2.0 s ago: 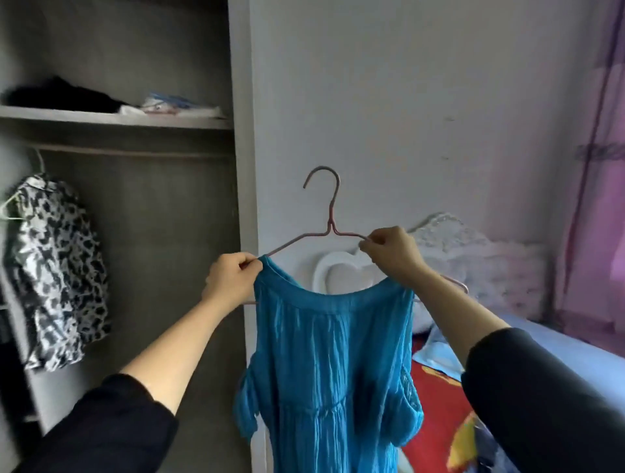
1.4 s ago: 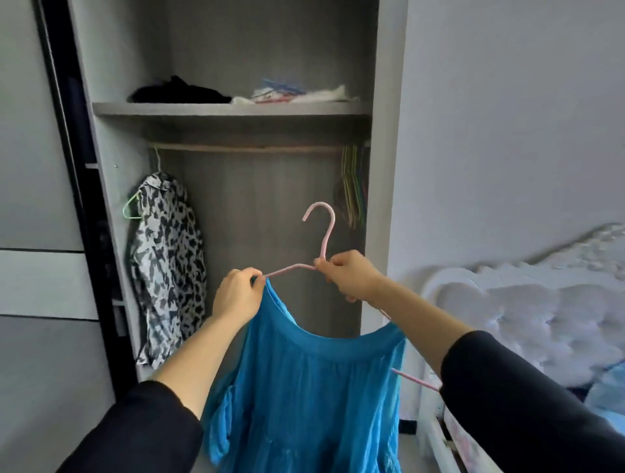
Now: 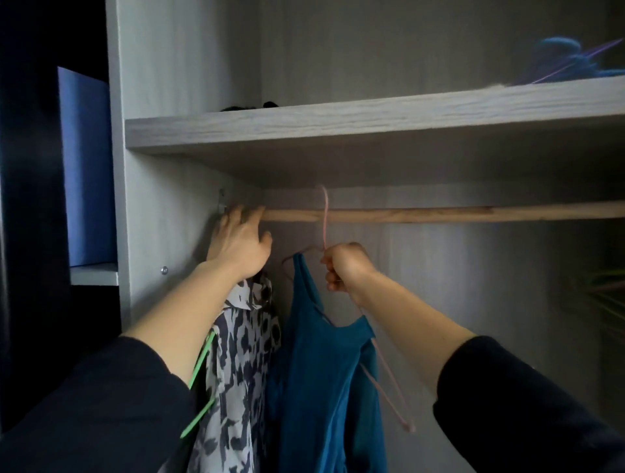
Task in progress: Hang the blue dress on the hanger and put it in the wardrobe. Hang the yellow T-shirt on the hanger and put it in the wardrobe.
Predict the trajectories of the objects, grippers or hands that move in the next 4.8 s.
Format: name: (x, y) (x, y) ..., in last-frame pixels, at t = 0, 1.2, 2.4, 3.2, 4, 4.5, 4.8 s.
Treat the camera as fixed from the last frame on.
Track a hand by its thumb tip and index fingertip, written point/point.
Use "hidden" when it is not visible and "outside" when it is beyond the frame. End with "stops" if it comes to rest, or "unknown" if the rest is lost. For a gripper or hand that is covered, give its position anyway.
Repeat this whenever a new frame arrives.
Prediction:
blue dress: (322, 390) (287, 422) (287, 422) (287, 422) hidden hidden hidden
pink hanger: (327, 278) (282, 339) (282, 339) (282, 339) hidden hidden hidden
left hand: (266, 229)/(259, 200) (337, 221)/(336, 193) (524, 259)/(533, 207) (564, 350)/(549, 287) unknown
right hand: (331, 256)/(325, 258) (358, 277)/(354, 280) outside outside unknown

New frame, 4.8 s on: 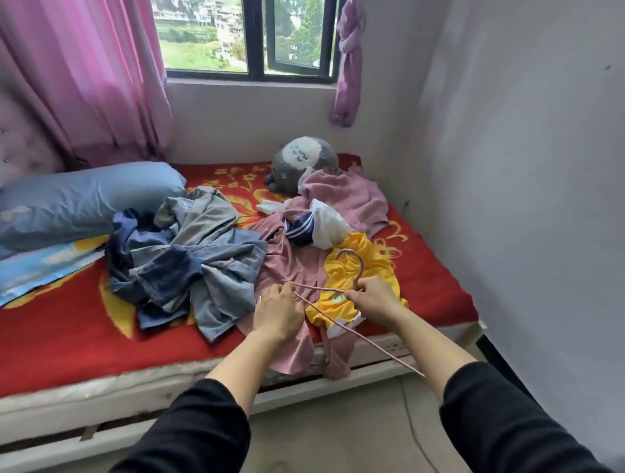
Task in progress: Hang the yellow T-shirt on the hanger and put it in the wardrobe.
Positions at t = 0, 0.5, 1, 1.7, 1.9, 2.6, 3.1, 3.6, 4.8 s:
pink hanger: (352, 307) (407, 274) (421, 287) (408, 236) (415, 208) (434, 119) (409, 150) (385, 163) (355, 167)
yellow T-shirt with white collar: (353, 278) (353, 278) (356, 278) (367, 257) (378, 239) (362, 175) (339, 205) (333, 205) (336, 217)
left hand: (294, 300)/(290, 289) (350, 275)/(348, 272) (375, 292)/(392, 286) (396, 218)/(390, 220) (404, 178)/(402, 184) (349, 75)/(349, 85) (335, 122)/(334, 132) (344, 124)/(337, 137) (336, 149)/(344, 151)
right hand: (347, 293)/(356, 304) (407, 263)/(403, 256) (418, 280)/(411, 280) (391, 240)/(394, 241) (397, 213)/(400, 215) (427, 121)/(427, 120) (405, 134)/(405, 140) (381, 151)/(380, 156) (358, 179)/(364, 180)

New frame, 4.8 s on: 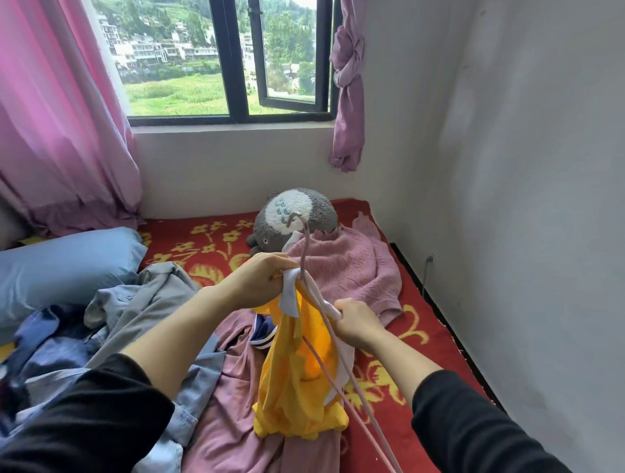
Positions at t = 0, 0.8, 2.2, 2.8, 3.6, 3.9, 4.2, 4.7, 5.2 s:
pink hanger: (317, 312) (278, 289) (277, 290) (283, 266) (95, 241) hidden hidden hidden hidden
yellow T-shirt with white collar: (298, 371) (314, 362) (305, 357) (299, 352) (200, 376) outside outside hidden hidden
left hand: (285, 278)/(300, 281) (241, 274)/(255, 274) (285, 282)/(287, 287) (290, 252)/(282, 260) (1, 260)/outside outside unknown
right hand: (331, 317)/(340, 323) (378, 321)/(383, 323) (403, 289)/(403, 290) (333, 263)/(334, 264) (165, 214)/(161, 219) outside unknown

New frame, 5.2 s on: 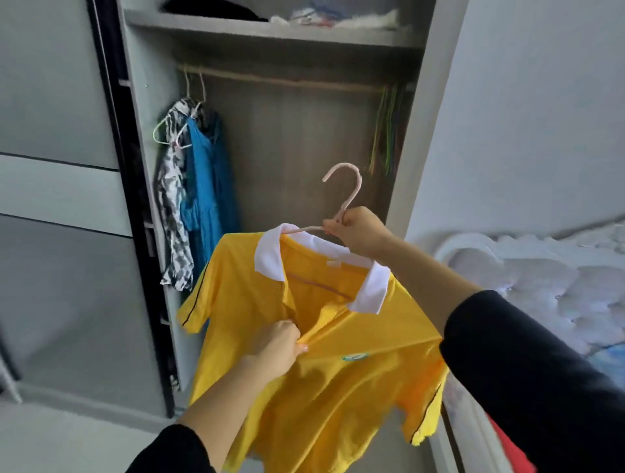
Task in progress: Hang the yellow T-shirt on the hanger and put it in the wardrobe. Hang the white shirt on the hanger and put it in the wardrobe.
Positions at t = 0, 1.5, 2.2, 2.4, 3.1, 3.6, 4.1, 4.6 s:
pink hanger: (330, 249) (208, 81) (204, 86) (204, 86) hidden hidden hidden hidden
yellow T-shirt with white collar: (317, 366) (234, 150) (217, 163) (217, 163) (217, 163) (217, 163) (217, 163) hidden
green hanger: hidden hidden hidden (348, 116) (364, 128) (352, 122) (329, 171) (336, 274)
left hand: (307, 343)/(292, 350) (211, 83)/(208, 64) (224, 84)/(224, 64) (257, 84)/(259, 64) (319, 104)/(325, 81) (321, 104)/(325, 79) (326, 164)/(331, 147) (346, 246)/(355, 247)
right hand: (325, 221)/(328, 236) (240, 94)/(239, 96) (242, 102)/(246, 109) (271, 115)/(278, 113) (378, 129)/(384, 116) (360, 106)/(361, 115) (346, 165)/(341, 168) (349, 258)/(348, 267)

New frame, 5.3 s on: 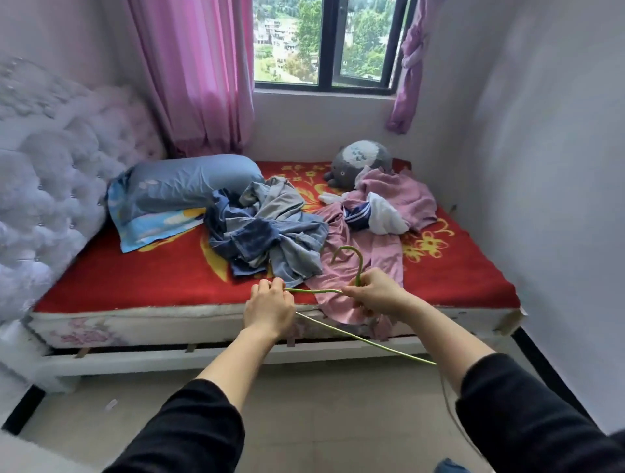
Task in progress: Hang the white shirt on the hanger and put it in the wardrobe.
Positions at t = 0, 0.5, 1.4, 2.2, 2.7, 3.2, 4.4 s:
green hanger: (359, 310) (406, 248) (424, 203) (425, 210) (423, 152) (434, 126) (438, 125)
white shirt: (386, 215) (386, 215) (386, 215) (393, 194) (410, 137) (398, 124) (411, 167)
left hand: (284, 288)/(282, 284) (355, 234)/(351, 234) (389, 206)/(383, 205) (390, 198)/(394, 200) (409, 114)/(416, 116) (370, 87)/(378, 88) (395, 186)/(394, 193)
right hand: (341, 288)/(349, 301) (401, 232)/(395, 233) (426, 202)/(420, 203) (427, 212)/(422, 210) (416, 168)/(418, 152) (419, 110)/(416, 114) (429, 113)/(422, 119)

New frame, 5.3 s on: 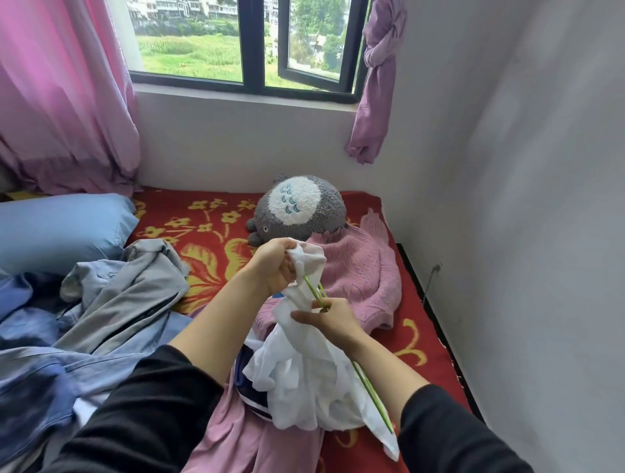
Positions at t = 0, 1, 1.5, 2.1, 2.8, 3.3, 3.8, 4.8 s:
green hanger: (327, 312) (334, 249) (421, 181) (399, 239) (341, 274) (330, 281) (323, 284) (299, 247)
white shirt: (308, 361) (307, 336) (311, 239) (289, 316) (297, 328) (289, 331) (295, 337) (307, 328)
left hand: (295, 246)/(298, 250) (295, 320)/(296, 323) (245, 83)/(250, 100) (238, 172)/(242, 187) (301, 206)/(281, 219) (270, 233)/(277, 236) (278, 221)/(294, 233) (246, 215)/(264, 202)
right hand: (292, 316)/(300, 318) (319, 205)/(326, 220) (419, 138)/(410, 144) (407, 194)/(402, 220) (333, 241)/(349, 262) (326, 258)/(322, 258) (294, 264)/(301, 278) (394, 255)/(406, 263)

